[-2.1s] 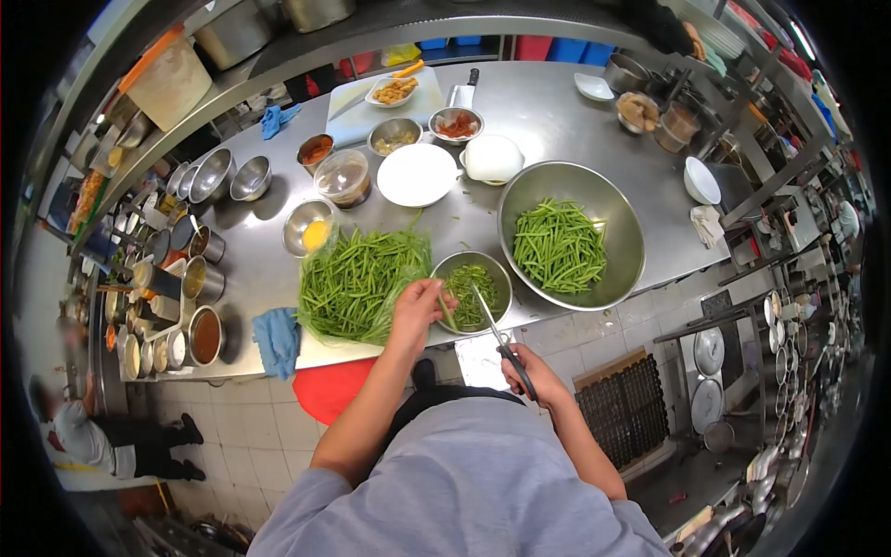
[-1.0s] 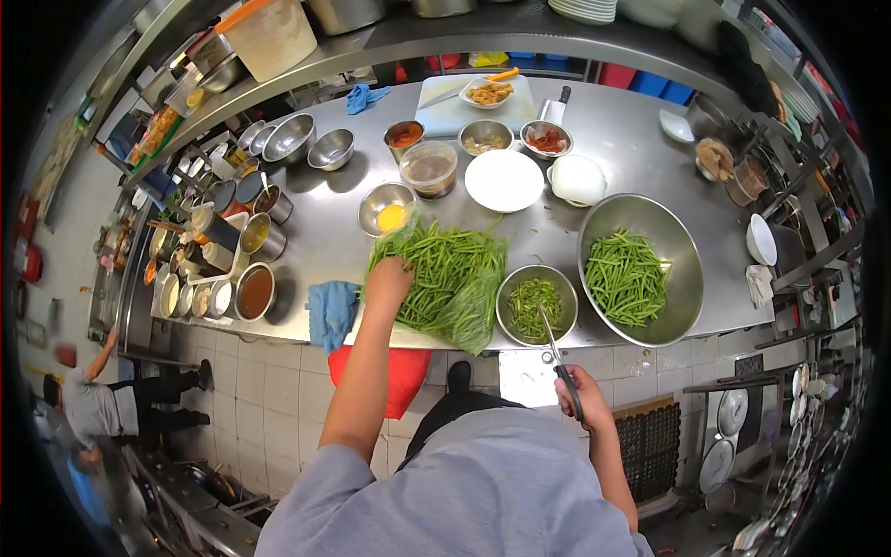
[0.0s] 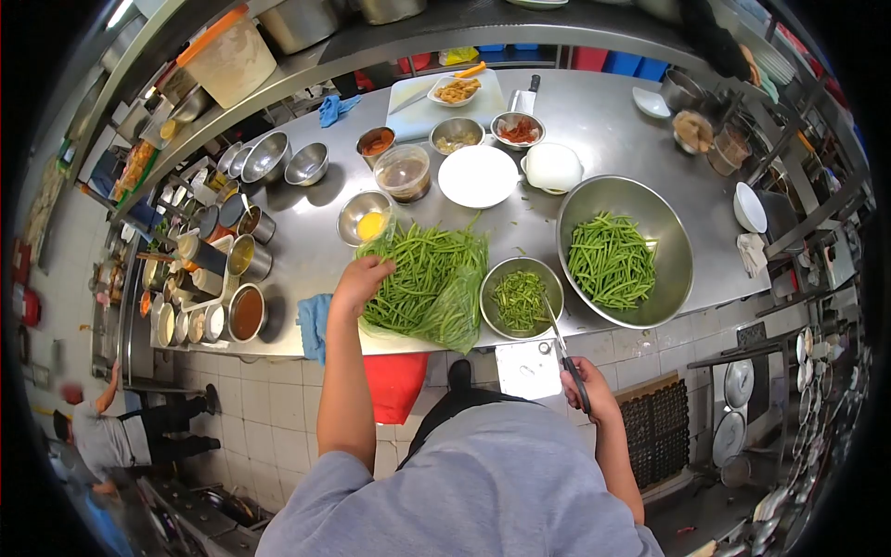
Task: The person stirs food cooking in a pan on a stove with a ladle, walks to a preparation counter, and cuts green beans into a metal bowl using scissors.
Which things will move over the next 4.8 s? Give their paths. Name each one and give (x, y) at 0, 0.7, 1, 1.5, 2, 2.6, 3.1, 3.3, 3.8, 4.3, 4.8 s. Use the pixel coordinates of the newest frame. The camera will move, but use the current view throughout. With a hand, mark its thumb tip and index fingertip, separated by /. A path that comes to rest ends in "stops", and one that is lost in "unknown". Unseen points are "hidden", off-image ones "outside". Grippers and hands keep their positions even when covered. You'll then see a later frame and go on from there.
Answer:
black-handled scissors: (564, 351) (581, 349) (578, 350) (558, 343) (547, 354) (549, 356) (545, 353) (545, 354) (544, 352) (533, 360) (546, 348)
green bean: hidden hidden hidden hidden hidden hidden hidden hidden (409, 271) (406, 276) (500, 289)
left hand: (392, 261)/(391, 267) (479, 265)/(477, 264) (380, 260)/(376, 259) (404, 273)/(397, 272) (497, 302)/(503, 300) (513, 310)/(511, 311) (513, 303)/(516, 300) (478, 289)/(483, 288) (418, 270)/(410, 268) (401, 247)/(404, 249) (473, 279)/(477, 275)
right hand: (559, 372)/(562, 364) (575, 365)/(577, 359) (572, 366)/(574, 359) (554, 359)/(558, 353) (544, 378)/(546, 357) (543, 373)/(545, 361) (541, 370)/(538, 365) (544, 370)/(541, 367) (544, 368)/(543, 365) (535, 382)/(533, 365) (546, 368)/(540, 352)

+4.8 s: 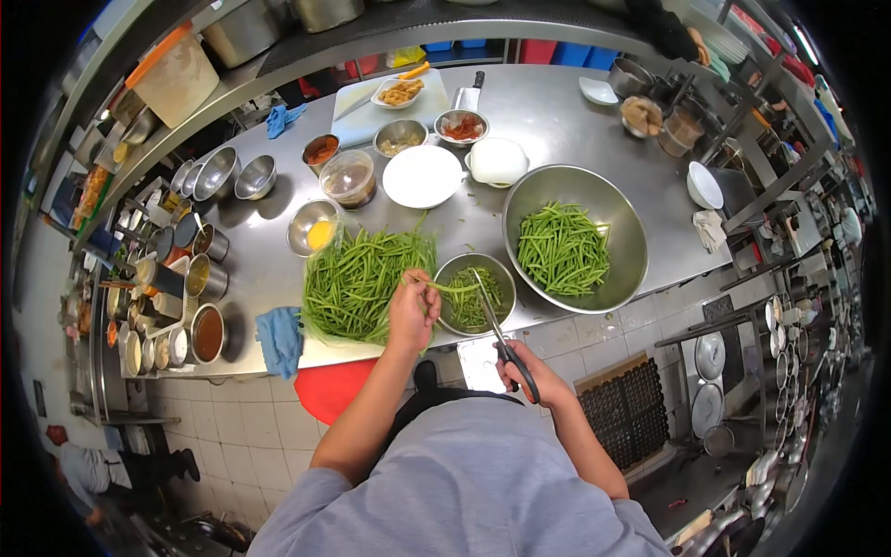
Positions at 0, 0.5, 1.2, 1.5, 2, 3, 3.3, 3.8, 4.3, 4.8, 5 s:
green bean: (448, 287) (453, 296) (448, 295) (465, 307) (560, 227) hidden hidden hidden hidden hidden hidden
green bean: hidden hidden hidden hidden hidden hidden (410, 275) (468, 305) (465, 302) hidden hidden
left hand: (420, 279)/(424, 275) (432, 289)/(435, 283) (455, 292)/(454, 293) (473, 308)/(468, 302) (559, 223)/(557, 213) (370, 266)/(363, 267) (410, 273)/(408, 272) (470, 304)/(468, 303) (459, 293)/(461, 294) (376, 272)/(374, 268) (383, 278)/(375, 274)

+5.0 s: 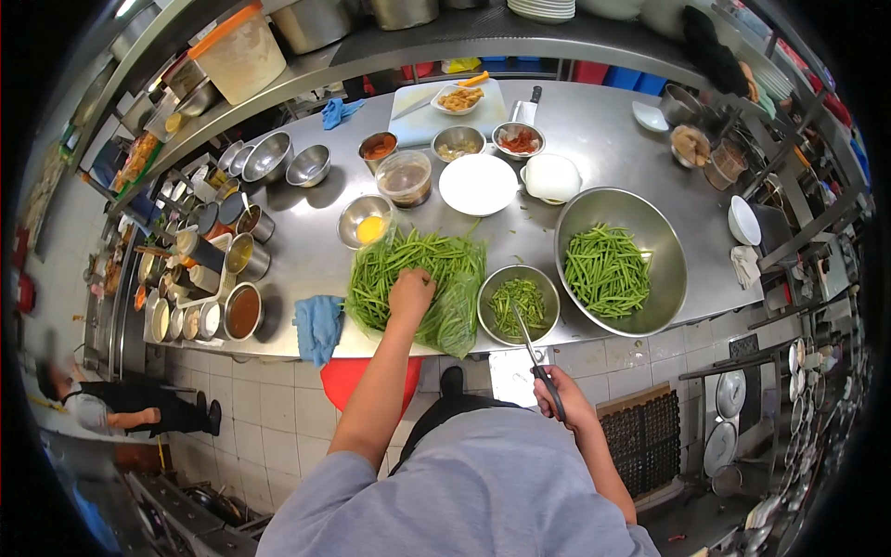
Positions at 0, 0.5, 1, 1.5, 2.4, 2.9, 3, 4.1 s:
black-handled scissors: (536, 362) (533, 362) (542, 361) (545, 362) (554, 361) (551, 365) (548, 362) (539, 368)
green bean: hidden (435, 264) (497, 279) (505, 305) (515, 307) (517, 312) (518, 315) (515, 294)
left hand: (432, 279)/(424, 275) (437, 261)/(436, 264) (491, 283)/(491, 279) (508, 307)/(507, 305) (508, 322)/(508, 312) (518, 320)/(515, 308) (518, 322)/(517, 309) (510, 268)/(514, 274)
right hand: (534, 379)/(535, 376) (532, 385)/(535, 372) (538, 380)/(544, 365) (539, 379)/(541, 371) (550, 371)/(550, 371) (543, 387)/(553, 370) (541, 384)/(551, 368) (536, 380)/(536, 377)

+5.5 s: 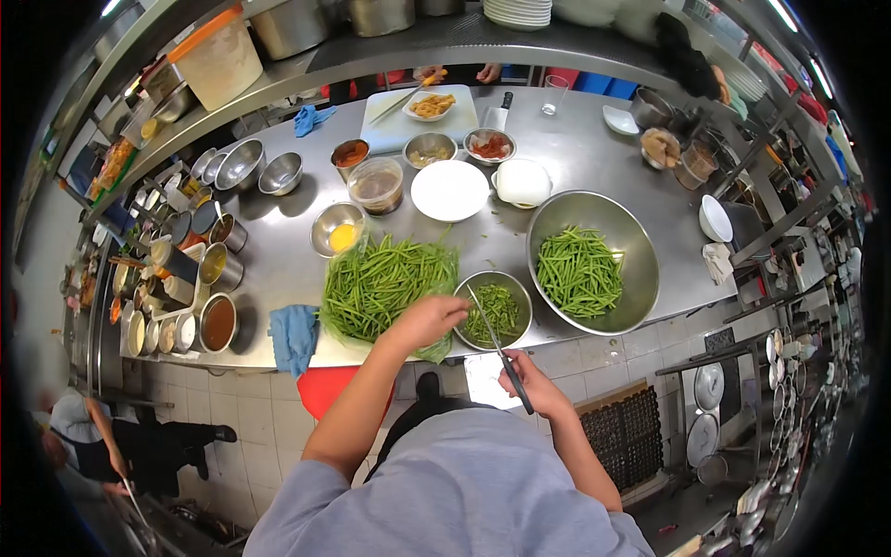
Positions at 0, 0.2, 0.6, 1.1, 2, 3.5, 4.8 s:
black-handled scissors: (503, 354) (503, 355) (518, 363) (511, 359) (506, 360) (511, 359) (514, 358)
green bean: (469, 308) (475, 317) (479, 290) (478, 308) hidden hidden hidden
green bean: hidden hidden hidden hidden hidden (458, 303) (480, 310)
left hand: (463, 313)/(465, 303) (470, 323)/(472, 313) (461, 281)/(462, 280) (471, 298)/(473, 297) (384, 254)/(387, 248) (466, 303)/(472, 303) (482, 315)/(480, 307)
right hand: (496, 377)/(502, 353) (500, 377)/(506, 360) (516, 382)/(514, 370) (508, 375)/(507, 369) stops

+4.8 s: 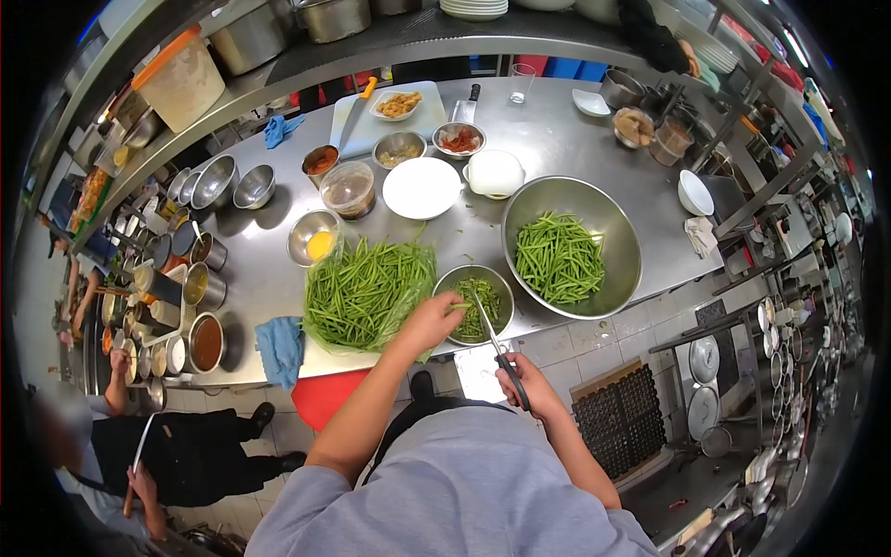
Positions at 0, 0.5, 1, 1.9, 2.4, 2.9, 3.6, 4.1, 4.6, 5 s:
black-handled scissors: (498, 351) (495, 354) (499, 357) (496, 347) (510, 347) (507, 346) (502, 346) (508, 370) (530, 385) (495, 383)
green bean: hidden hidden (381, 284) (438, 284) (464, 293) (454, 289) (450, 295) (518, 251) hidden hidden
left hand: (462, 310)/(460, 302) (443, 296)/(446, 292) (373, 258)/(380, 263) (439, 287)/(437, 279) (464, 295)/(463, 293) (440, 282)/(445, 279) (436, 290)/(443, 287) (510, 220)/(520, 224) (440, 288)/(451, 299) (388, 441)/(390, 445)
right hand: (495, 369)/(497, 360) (494, 372)/(494, 361) (499, 373)/(500, 370) (493, 376)/(499, 349) (506, 366)/(509, 356) (505, 365)/(500, 356) (503, 361)/(503, 361) (505, 383)/(506, 375) (533, 413)/(533, 395) (490, 390)/(486, 367)

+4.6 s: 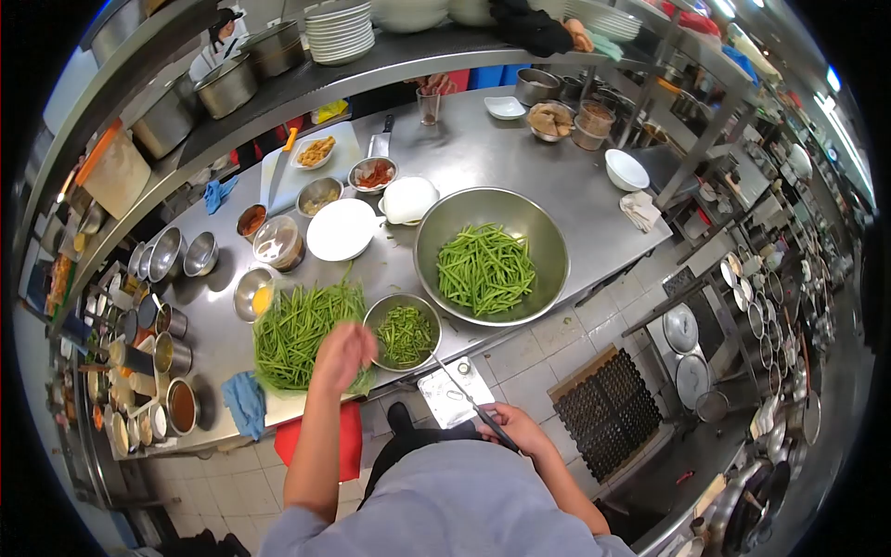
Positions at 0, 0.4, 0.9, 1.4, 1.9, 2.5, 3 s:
black-handled scissors: (469, 400) (432, 403) (315, 334) hidden hidden hidden hidden
left hand: (354, 323)/(367, 331) (361, 474)/(363, 477) (340, 504)/(342, 506) (320, 536)/(324, 536) outside outside outside
right hand: (477, 426)/(476, 409) (427, 411)/(422, 390) (332, 364)/(329, 334) (310, 356)/(306, 341) (301, 520)/(300, 514) (312, 503)/(314, 497) (294, 497)/(300, 491)

